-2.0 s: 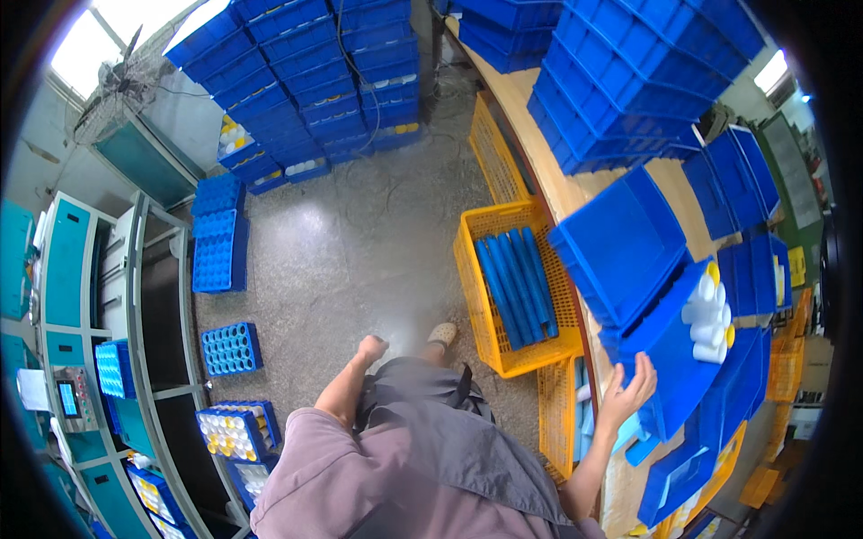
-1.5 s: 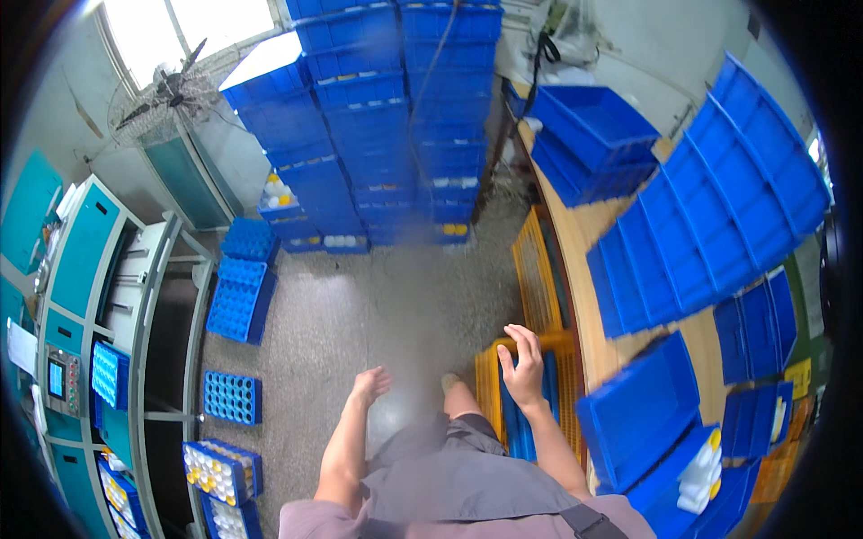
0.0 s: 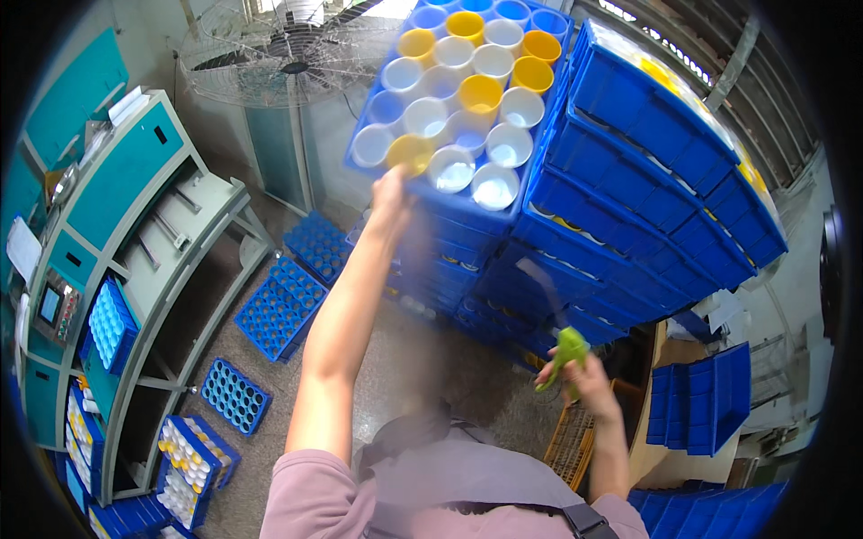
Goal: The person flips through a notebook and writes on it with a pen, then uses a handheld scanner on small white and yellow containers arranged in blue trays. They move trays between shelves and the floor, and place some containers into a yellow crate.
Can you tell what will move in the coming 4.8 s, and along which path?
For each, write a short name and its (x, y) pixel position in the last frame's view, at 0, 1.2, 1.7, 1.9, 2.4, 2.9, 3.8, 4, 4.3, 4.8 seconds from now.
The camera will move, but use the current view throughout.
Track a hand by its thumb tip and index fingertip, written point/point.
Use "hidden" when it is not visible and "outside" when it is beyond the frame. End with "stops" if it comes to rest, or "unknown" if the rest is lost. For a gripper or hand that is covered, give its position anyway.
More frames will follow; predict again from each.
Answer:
blue tray of white and yellow cups: (461, 101) (337, 468) (354, 478) (362, 478) (377, 482) (374, 483) (349, 490) (347, 488) (341, 485) (342, 481)
green air blow gun: (568, 350) (401, 426) (396, 401) (400, 424) (394, 467) (381, 480) (411, 468) (410, 428) (416, 404) (426, 419)
left hand: (403, 168)/(406, 165) (315, 499)/(313, 504) (327, 513)/(321, 512) (332, 512)/(325, 513) (345, 500)/(315, 499) (343, 501)/(315, 502) (329, 520)/(330, 523) (330, 526)/(334, 528) (330, 530)/(333, 531) (331, 531)/(335, 535)
right hand: (580, 359)/(561, 347) (406, 436)/(415, 419) (400, 412)/(409, 392) (405, 435)/(412, 414) (406, 475)/(403, 453) (395, 488)/(393, 468) (419, 475)/(423, 457) (416, 438)/(422, 418) (420, 414)/(426, 394) (431, 430)/(435, 409)

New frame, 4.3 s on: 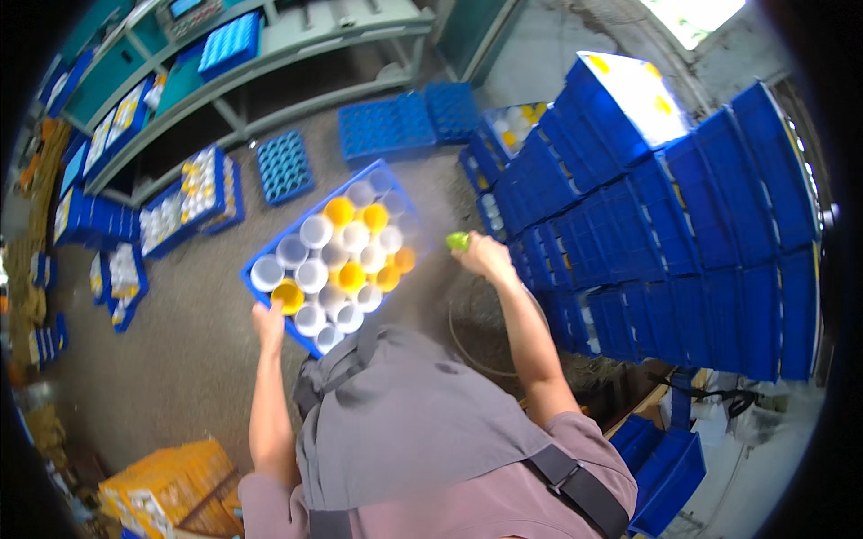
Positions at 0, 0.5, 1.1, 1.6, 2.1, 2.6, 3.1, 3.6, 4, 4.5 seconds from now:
blue tray of white and yellow cups: (333, 256) (336, 255) (320, 255) (290, 243) (258, 212) (225, 188) (173, 171) (177, 112) (180, 69) (180, 69)
green air blow gun: (458, 241) (457, 258) (398, 290) (318, 261) (248, 186) (261, 101) (242, 82) (226, 93) (239, 118) (234, 140)
left hand: (278, 298)/(278, 303) (276, 300)/(275, 310) (276, 290)/(274, 297) (254, 268)/(254, 277) (228, 239)/(226, 249) (191, 224)/(191, 234) (148, 228)/(149, 231) (161, 143)/(165, 150) (199, 85)/(203, 88) (190, 45)/(186, 31)
right hand: (455, 251)/(472, 242) (455, 268)/(470, 258) (406, 302)/(420, 283) (341, 277)/(356, 260) (276, 209)/(290, 194) (287, 120)/(299, 108) (262, 101)/(271, 91) (247, 117)/(260, 117) (256, 148)/(274, 149) (244, 172)/(266, 175)

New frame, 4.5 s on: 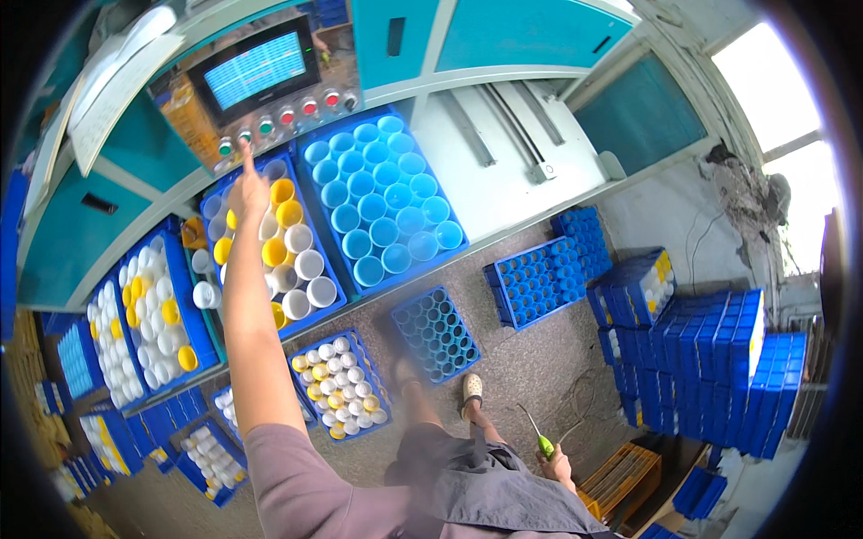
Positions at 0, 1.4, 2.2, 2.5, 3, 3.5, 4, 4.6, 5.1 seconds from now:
green air blow gun: (546, 446) (761, 390) (749, 385) stops
bunch of white cups: hidden hidden hidden hidden hidden (119, 390) (119, 374) (160, 492) (204, 521)
bunch of white cups: hidden hidden hidden hidden hidden (135, 380) (137, 370) (168, 457) (187, 489)
left hand: (263, 177)/(241, 139) (481, 448)/(475, 442) (471, 537)/(470, 536) outside/(434, 538) outside/(369, 537) (244, 515)/(244, 513) (127, 383)/(128, 380) (163, 489)/(160, 486) (208, 519)/(207, 520)
right hand: (537, 453)/(555, 446) (750, 371)/(744, 374) (505, 428)/(501, 421) (513, 419)/(512, 420) (416, 426)/(421, 422) (163, 406)/(149, 394) (155, 391)/(151, 375) (174, 461)/(170, 453) (196, 490)/(198, 485)

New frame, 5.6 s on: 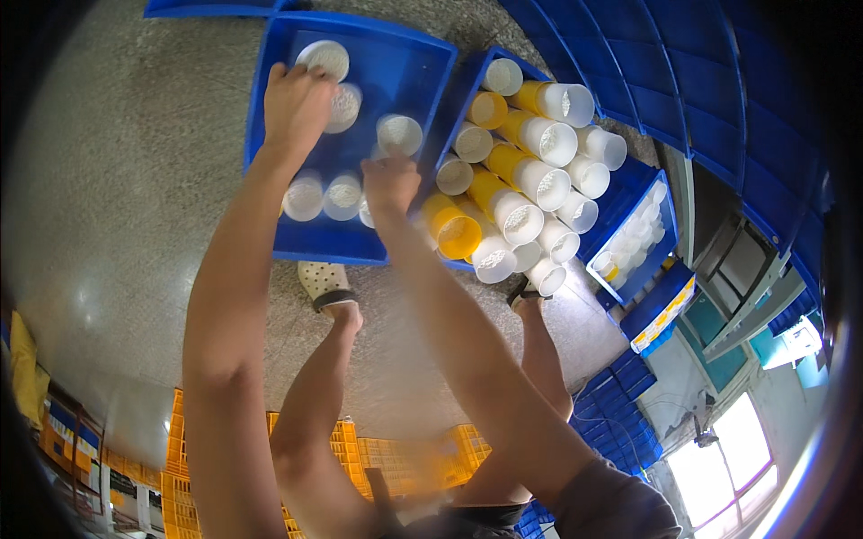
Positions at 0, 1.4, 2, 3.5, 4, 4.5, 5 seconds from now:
bunch of white cups: (328, 84) (447, 90) hidden hidden hidden hidden hidden
bunch of white cups: (395, 146) (420, 171) hidden hidden hidden hidden hidden
large bunch of white and yellow cups: hidden hidden hidden (700, 374) (627, 257) (621, 251) (620, 252)
left hand: (328, 89)/(327, 89) (458, 443)/(436, 426) (802, 314)/(812, 299) (687, 395)/(706, 369) (614, 263)/(630, 247) (604, 264)/(625, 240) (627, 300)/(631, 279)
right hand: (366, 165)/(386, 149) (562, 402)/(569, 382) (695, 362)/(698, 348) (697, 386)/(710, 365) (622, 277)/(636, 255) (615, 278)/(627, 256) (626, 296)/(631, 285)

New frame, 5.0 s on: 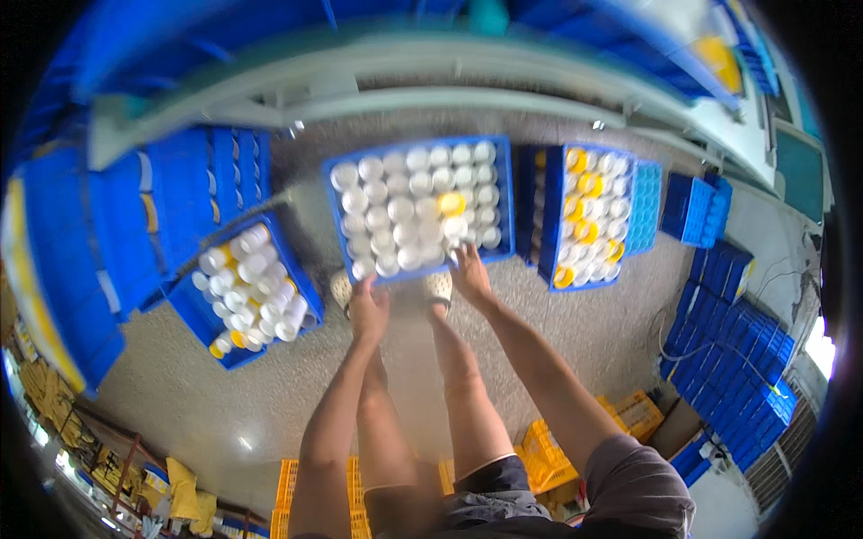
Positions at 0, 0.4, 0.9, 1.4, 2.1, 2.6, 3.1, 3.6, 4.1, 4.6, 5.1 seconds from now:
blue tray of white and yellow cups: outside outside outside outside outside outside outside outside outside (593, 126) (484, 369)
bunch of white cups with one yellow cup: hidden hidden hidden hidden (401, 181) (369, 177) (368, 181) (380, 189) (380, 189) hidden hidden
bunch of white cups: hidden hidden hidden hidden (540, 204) (460, 177) (468, 177) (464, 178) (464, 178) hidden hidden
left hand: (386, 293)/(373, 274) (184, 13)/outside unknown
right hand: (453, 264)/(453, 249) (513, 241)/(511, 222) unknown

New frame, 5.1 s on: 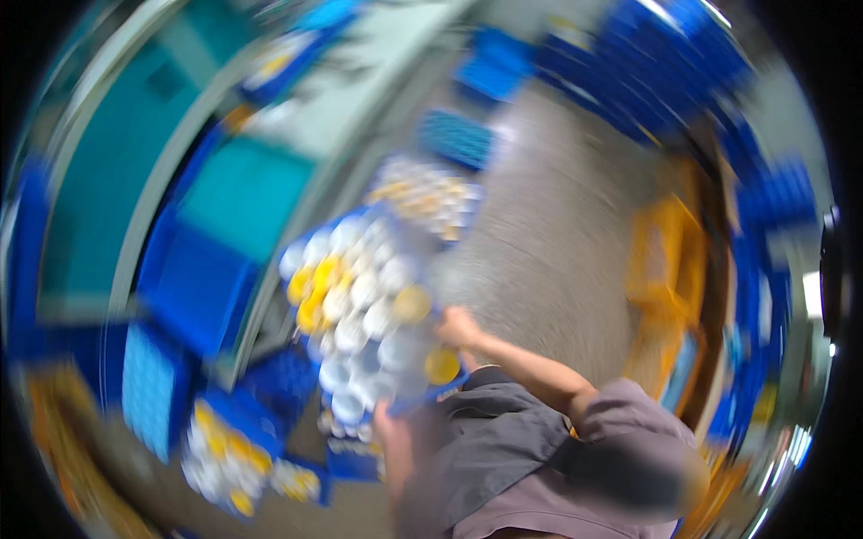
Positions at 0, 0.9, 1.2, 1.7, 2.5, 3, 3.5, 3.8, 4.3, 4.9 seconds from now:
blue tray of white and yellow cups: (371, 317) (645, 383) (694, 409) (698, 422) hidden hidden hidden hidden hidden hidden
left hand: (386, 393)/(393, 389) (603, 385)/(598, 382) (679, 399)/(675, 402) (693, 412)/(689, 410) (638, 320)/(625, 317) (526, 390)/(525, 393) (452, 379)/(457, 375) (311, 349)/(312, 344) (219, 313)/(229, 313) unknown
right hand: (436, 326)/(442, 324) (634, 428)/(629, 426) (663, 441)/(661, 440) (675, 447)/(673, 447) (733, 332)/(733, 325) (662, 271)/(658, 265) (550, 236)/(542, 229) (528, 232)/(523, 230) (554, 241)/(552, 239) (337, 66)/(331, 62)

